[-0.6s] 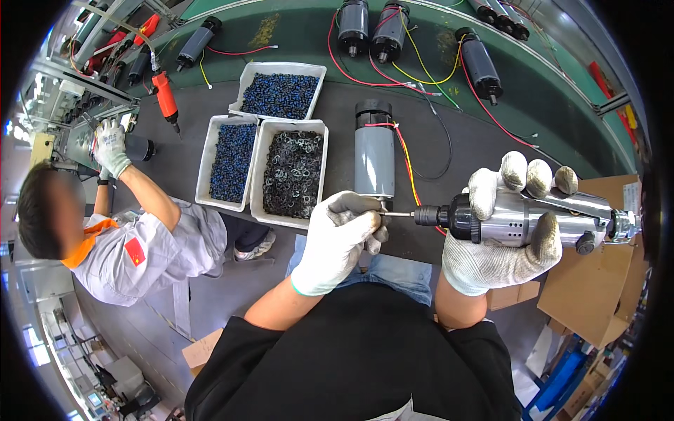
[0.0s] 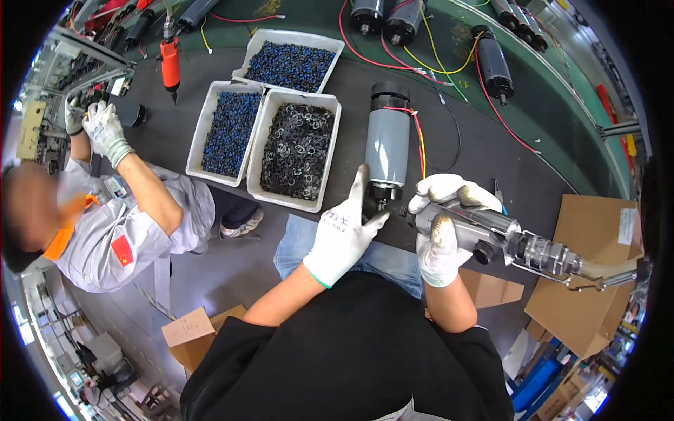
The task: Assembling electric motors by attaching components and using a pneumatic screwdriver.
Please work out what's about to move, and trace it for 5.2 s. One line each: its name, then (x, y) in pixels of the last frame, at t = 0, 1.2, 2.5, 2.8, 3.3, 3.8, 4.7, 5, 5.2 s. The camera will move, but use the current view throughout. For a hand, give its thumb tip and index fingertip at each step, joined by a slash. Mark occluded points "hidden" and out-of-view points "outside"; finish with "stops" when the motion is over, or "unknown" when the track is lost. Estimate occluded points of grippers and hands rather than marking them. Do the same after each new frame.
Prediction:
silver pneumatic screwdriver: (482, 232) (468, 212) (513, 250) (520, 257) (524, 257) (552, 269) (545, 266) (515, 250) (481, 229)
grey cylindrical motor with red and yellow wires: (388, 145) (391, 144) (364, 143) (373, 144) (373, 144) (373, 144) (373, 144) (373, 144) (383, 146)
small blue-coated screw: hidden hidden hidden hidden hidden (389, 217) (408, 238) hidden hidden
left hand: (383, 220)/(357, 165) (387, 215)/(363, 163) (359, 212)/(340, 173) (237, 139)/(231, 132) (237, 134)/(232, 125) (375, 219)/(381, 204) (406, 249)/(399, 216) (386, 235)/(358, 184) (387, 226)/(355, 175)
right hand: (437, 229)/(470, 183) (430, 200)/(451, 171) (507, 253)/(519, 210) (513, 263)/(526, 219) (522, 263)/(530, 217) (586, 295)/(598, 242) (572, 293)/(584, 238) (510, 256)/(521, 213) (456, 223)/(473, 192)

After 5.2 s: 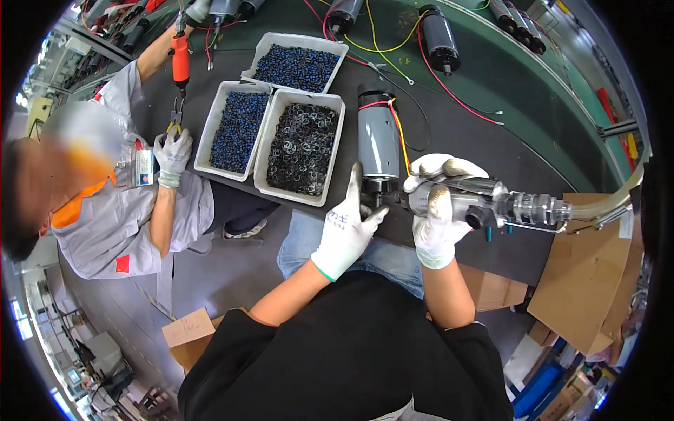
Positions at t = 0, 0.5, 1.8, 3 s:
silver pneumatic screwdriver: (467, 203) (458, 198) (454, 197) (478, 124)
left hand: (383, 214)/(350, 164) (382, 216)/(352, 162) (383, 214)/(351, 163) (304, 175)/(302, 173)
right hand: (436, 192)/(452, 163) (424, 180)/(443, 151) (424, 186)/(440, 158) (481, 175)/(502, 164)

